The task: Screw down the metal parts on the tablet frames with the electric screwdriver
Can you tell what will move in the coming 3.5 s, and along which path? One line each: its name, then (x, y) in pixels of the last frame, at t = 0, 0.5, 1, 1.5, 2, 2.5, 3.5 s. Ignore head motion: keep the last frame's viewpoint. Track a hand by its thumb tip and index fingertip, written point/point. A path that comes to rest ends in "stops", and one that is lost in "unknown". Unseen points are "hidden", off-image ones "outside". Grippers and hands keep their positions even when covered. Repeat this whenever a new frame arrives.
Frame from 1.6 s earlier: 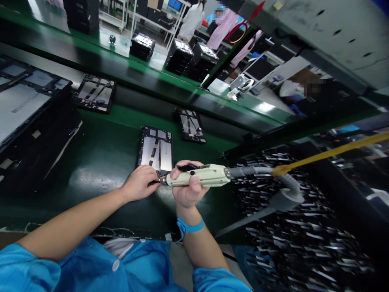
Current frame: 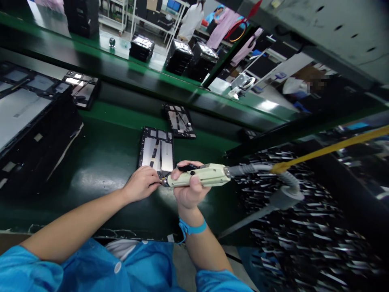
pale green electric screwdriver: (199, 176) (200, 175) (199, 176) (198, 175) (187, 173) (183, 173) (183, 173)
left hand: (161, 183)/(162, 185) (161, 183)/(162, 185) (160, 183)/(162, 185) (161, 187)/(165, 180) (159, 187)/(165, 170) (159, 186)/(165, 173) (159, 186)/(164, 174)
right hand: (193, 174)/(192, 165) (193, 174)/(193, 165) (192, 174)/(192, 166) (191, 173)/(191, 165) (178, 170)/(182, 162) (171, 170)/(174, 163) (172, 170)/(174, 164)

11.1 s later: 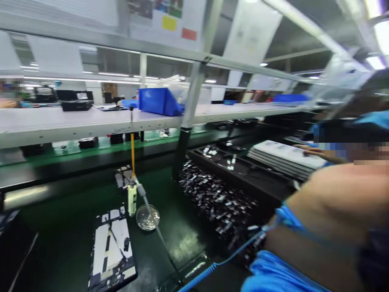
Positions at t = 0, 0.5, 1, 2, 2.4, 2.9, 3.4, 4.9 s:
black and silver tablet frame: (112, 247) (112, 247) (112, 247) (113, 244) (115, 244) (118, 232) (118, 232) (113, 210)

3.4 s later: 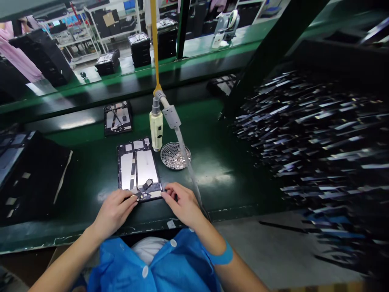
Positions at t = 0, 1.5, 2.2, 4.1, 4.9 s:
pale green electric screwdriver: (156, 128) (149, 125) (163, 133) hidden (162, 134)
black and silver tablet frame: (139, 169) (132, 147) stops
left hand: (134, 203)/(139, 198) (139, 183)/(143, 180) (139, 173)/(144, 171) stops
right hand: (163, 192)/(164, 193) (149, 145)/(162, 117) (164, 137)/(169, 133) unknown

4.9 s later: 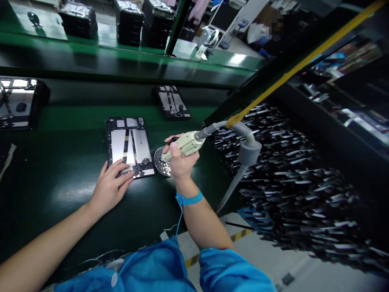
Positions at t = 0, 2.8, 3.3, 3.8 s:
pale green electric screwdriver: (184, 146) (190, 160) (187, 159) (185, 158)
black and silver tablet frame: (15, 103) hidden hidden outside
right hand: (171, 141)/(174, 140) (172, 159)/(170, 154) unknown

